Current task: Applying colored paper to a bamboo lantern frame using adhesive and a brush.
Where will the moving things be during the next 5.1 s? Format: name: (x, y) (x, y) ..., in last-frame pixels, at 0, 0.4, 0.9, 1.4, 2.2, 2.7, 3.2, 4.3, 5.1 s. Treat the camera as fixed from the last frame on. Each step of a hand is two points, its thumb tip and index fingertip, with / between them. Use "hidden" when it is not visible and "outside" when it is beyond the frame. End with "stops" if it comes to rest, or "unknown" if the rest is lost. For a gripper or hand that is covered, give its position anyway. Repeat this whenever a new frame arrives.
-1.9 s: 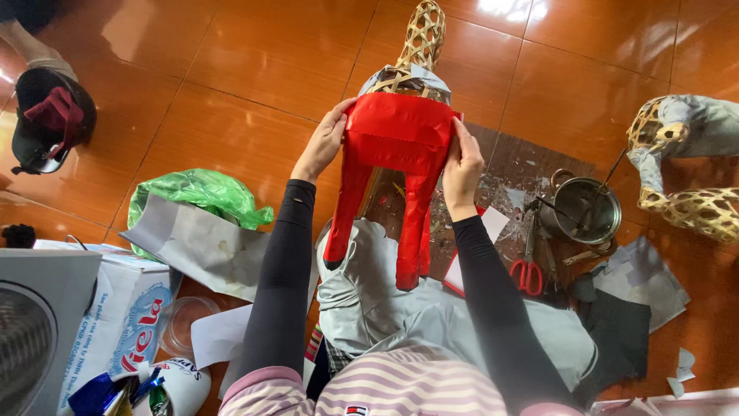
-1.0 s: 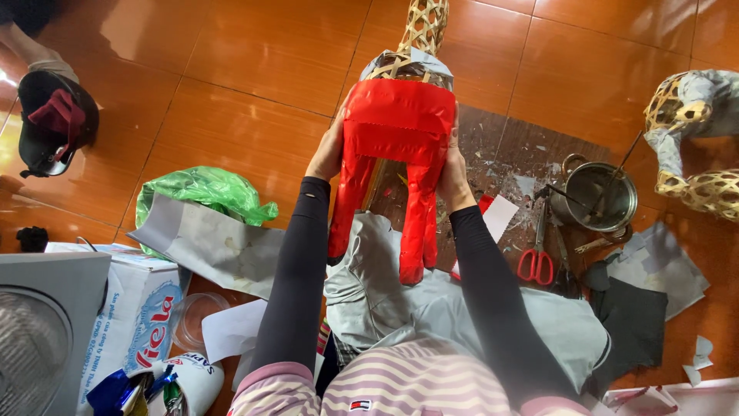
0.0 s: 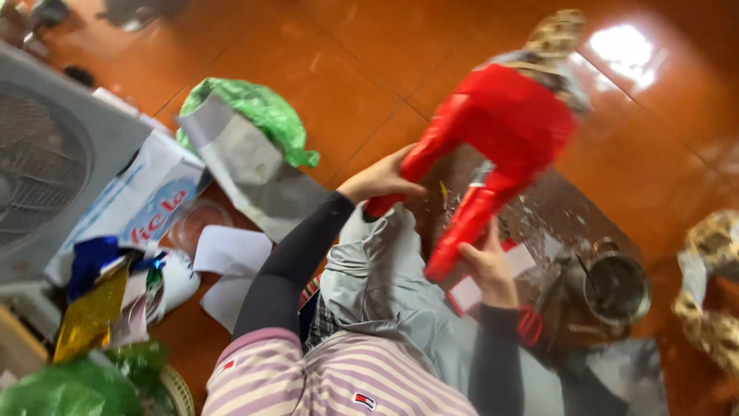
bamboo horse frame with red and grey paper: (514, 121) (543, 160) (528, 166) (527, 174) (534, 166) (601, 154) stops
thin glue brush: (589, 277) (589, 277) (589, 277) (589, 277) (589, 277) (589, 277) (589, 277) (597, 292) (583, 306)
stack of red, white-backed paper strips: (471, 289) (471, 289) (471, 289) (471, 289) (471, 289) (471, 289) (483, 274) (478, 271) (477, 272)
red paper strip with white back: (471, 289) (471, 289) (471, 289) (471, 289) (471, 289) (498, 263) (481, 274) (479, 268) (476, 269)
left hand: (423, 194)/(429, 145) (459, 206)/(462, 179) (443, 218)/(443, 202) (445, 223)/(443, 206) (435, 203)/(435, 167) (452, 272)/(453, 268) (454, 280)/(453, 283) (446, 273)/(448, 260) (453, 270)/(453, 266)
right hand: (461, 245)/(481, 206) (479, 241)/(485, 227) (471, 256)/(471, 247) (470, 260)/(468, 252) (467, 271)/(473, 262) (462, 279)/(467, 285) (511, 271)/(510, 262) (587, 322)/(595, 311) (553, 329)/(558, 319)

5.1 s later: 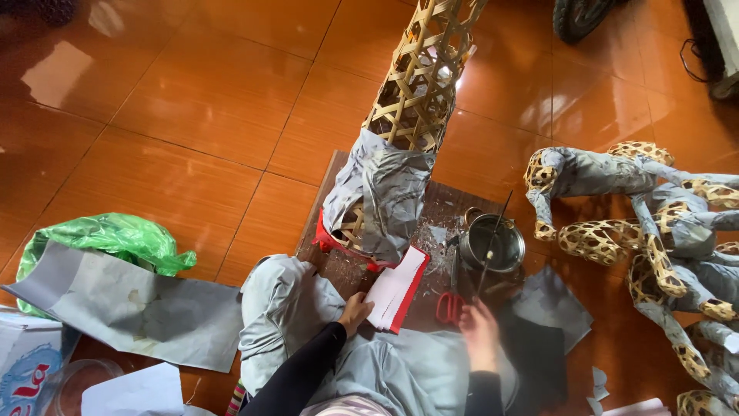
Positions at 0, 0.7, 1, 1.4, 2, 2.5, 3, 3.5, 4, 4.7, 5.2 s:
thin glue brush: (484, 275) (472, 273) (446, 296) (423, 292) (401, 287) (393, 334) (414, 284) (420, 279) (424, 290) (457, 270) (494, 248)
stack of red, white-backed paper strips: (398, 290) (401, 285) (401, 287) (403, 285) (404, 278) (408, 273) (407, 275) (409, 285) (406, 290) (404, 295) (406, 282)
red paper strip with white back: (394, 289) (397, 283) (397, 285) (399, 284) (399, 279) (402, 275) (400, 278) (401, 287) (399, 291) (399, 294) (400, 286)
left hand: (376, 301)/(376, 297) (381, 301)/(383, 295) (378, 301)/(381, 295) (380, 302)/(387, 300) (377, 307)/(385, 303) (379, 296)/(389, 295) (376, 299)/(388, 302) (376, 305)/(388, 307) (376, 306)/(388, 308) (378, 297)/(387, 297) (380, 289)/(380, 267)
right hand: (473, 306)/(473, 296) (467, 316)/(465, 307) (450, 330)/(442, 322) (437, 323)/(436, 309) (408, 323)/(407, 305) (406, 372)/(402, 356) (424, 322)/(420, 300) (421, 310)/(422, 291) (429, 319)/(431, 302) (418, 315)/(417, 288) (412, 296)/(415, 293)

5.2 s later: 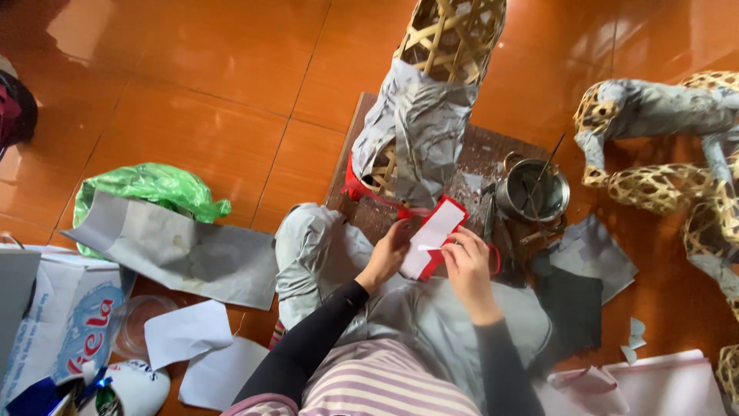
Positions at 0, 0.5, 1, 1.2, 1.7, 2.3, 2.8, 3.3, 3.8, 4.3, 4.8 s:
stack of red, white-backed paper strips: (435, 239) (440, 230) (440, 230) (440, 230) (440, 230) (440, 230) (440, 230) (440, 230) (437, 227) (433, 238) (415, 245)
red paper strip with white back: (430, 240) (410, 253) (395, 200) (405, 202) (405, 206) (398, 212) (401, 205) (397, 207) (382, 208) stops
red paper strip with white back: hidden (438, 228) (438, 228) (438, 228) (438, 228) (438, 228) (438, 228) (438, 228) (436, 226) (430, 237) (409, 243)
left hand: (408, 243)/(409, 221) (385, 257)/(394, 243) (337, 166)/(347, 155) (351, 155)/(361, 151) (353, 149)/(360, 150) (353, 147)/(369, 138) (355, 170)/(356, 139) (350, 141)/(361, 132) (336, 200)/(342, 209) (407, 267)/(407, 262) (408, 252)/(405, 258)
right hand: (442, 251)/(445, 248) (432, 260)/(433, 248) (462, 204)/(456, 202) (470, 194)/(455, 195) (464, 191)/(456, 183) (458, 185)/(444, 168) (464, 184)/(476, 150) (460, 170)/(471, 142) (405, 254)/(419, 246) (400, 273)/(407, 259) (525, 229)/(534, 221)

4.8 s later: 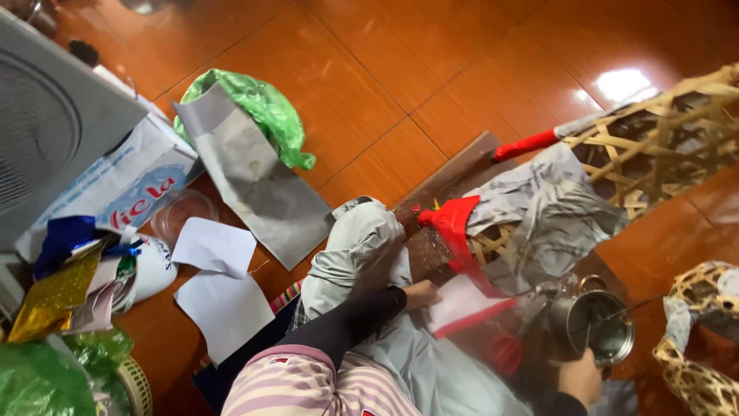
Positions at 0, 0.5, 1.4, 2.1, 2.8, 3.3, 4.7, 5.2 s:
thin glue brush: (589, 335) (562, 332) (522, 299) (476, 345) (522, 322) (514, 309) (640, 371) (640, 371)
stack of red, white-backed paper strips: (469, 305) (477, 305) (499, 304) (503, 304) (496, 305) (489, 306) (562, 333) (562, 333)
red paper strip with white back: (465, 300) (474, 300) (493, 300) (496, 300) (489, 300) (481, 301) (509, 299) (540, 279)
left hand: (447, 303)/(441, 305) (452, 299)/(450, 302) (450, 311)/(458, 315) (452, 302)/(458, 309) (445, 301)/(454, 309) (440, 302)/(448, 310) (441, 258)/(453, 250) (472, 192)/(483, 193)
right hand: (569, 359)/(583, 359) (551, 352)/(545, 343) (492, 334)/(499, 315) (444, 388)/(447, 376) (489, 357)/(498, 342) (491, 333)/(495, 325) (513, 335)/(521, 329) (561, 311)/(556, 310)

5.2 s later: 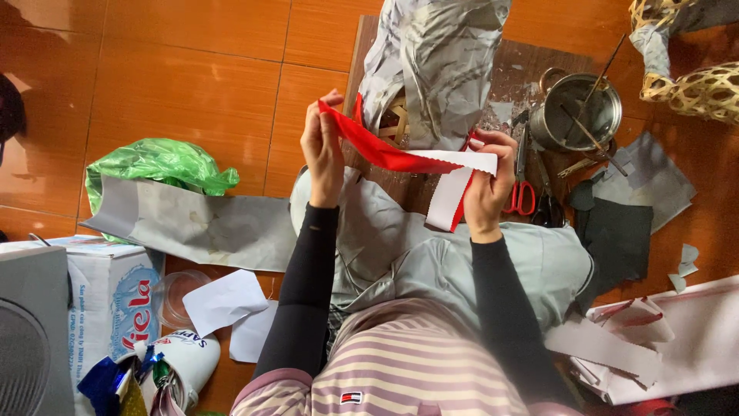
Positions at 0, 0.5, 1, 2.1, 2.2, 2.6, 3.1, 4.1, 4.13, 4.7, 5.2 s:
thin glue brush: (592, 139) (592, 139) (592, 139) (592, 139) (592, 139) (592, 139) (592, 139) (592, 139) (592, 139) (599, 129) (525, 154)
stack of red, white-backed paper strips: (450, 196) (450, 196) (450, 196) (450, 196) (450, 196) (450, 196) (450, 196) (456, 170) (457, 170) (453, 185) (458, 181)
red paper strip with white back: (404, 158) (415, 156) (423, 157) (422, 151) (423, 151) (426, 148) (417, 150) (393, 166) stops
red paper strip with white back: (446, 196) (446, 196) (446, 196) (446, 196) (446, 196) (446, 196) (446, 196) (447, 164) (446, 166) (439, 180) (441, 175)
left hand: (326, 111)/(339, 101) (320, 119)/(332, 107) (352, 90)/(363, 78) (341, 121)/(332, 80) (355, 125)/(344, 79) (357, 118)/(360, 76) (339, 107)/(346, 68) (412, 194)/(417, 200) (413, 194)/(418, 200) (422, 208)/(427, 212) (425, 198)/(436, 203)
right hand: (479, 151)/(476, 152) (489, 161)/(483, 163) (484, 137)/(474, 136) (468, 158)/(506, 118) (451, 164)/(487, 121) (450, 154)/(475, 103) (461, 150)/(479, 107) (427, 203)/(429, 197) (425, 205)/(428, 196) (586, 158)/(598, 142) (529, 201)/(522, 189)

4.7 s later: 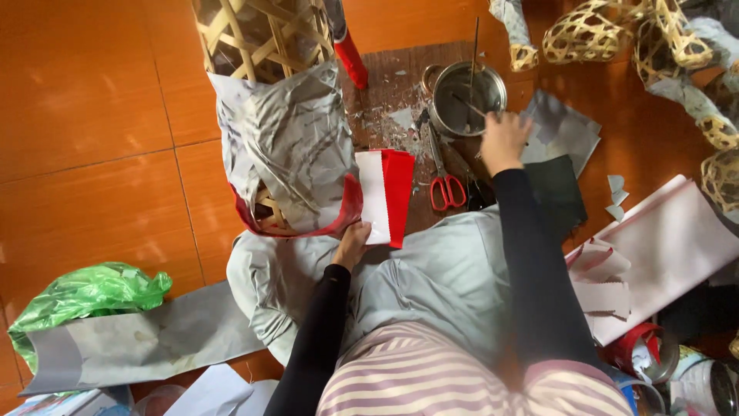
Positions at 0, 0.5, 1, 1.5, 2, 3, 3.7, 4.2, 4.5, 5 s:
thin glue brush: (475, 110) (426, 151) (376, 182) (381, 246) (365, 178) (441, 140) stops
stack of red, white-backed paper strips: (386, 196) (386, 193) (389, 188) (384, 182) (382, 184) (380, 190) (296, 254) stops
red paper strip with white back: (372, 196) (371, 193) (373, 191) (370, 181) (367, 191) (370, 218) (332, 231) (333, 269) (308, 240) (316, 178)
left hand: (371, 225)/(377, 227) (368, 216)/(381, 216) (371, 225)/(380, 217) (364, 211)/(372, 209) (361, 219)/(370, 218) (361, 225)/(374, 223) (278, 271)/(272, 255) (307, 308)/(314, 291) (239, 267)/(244, 260) (212, 174)/(235, 189)
right hand: (486, 130)/(490, 113) (458, 183)/(448, 175) (407, 210)/(398, 192) (421, 278)/(415, 268) (381, 202)/(378, 187) (386, 235)/(371, 231) (389, 213)/(387, 205) (353, 273)/(336, 253) (380, 218)/(380, 213) (384, 154)/(387, 163)

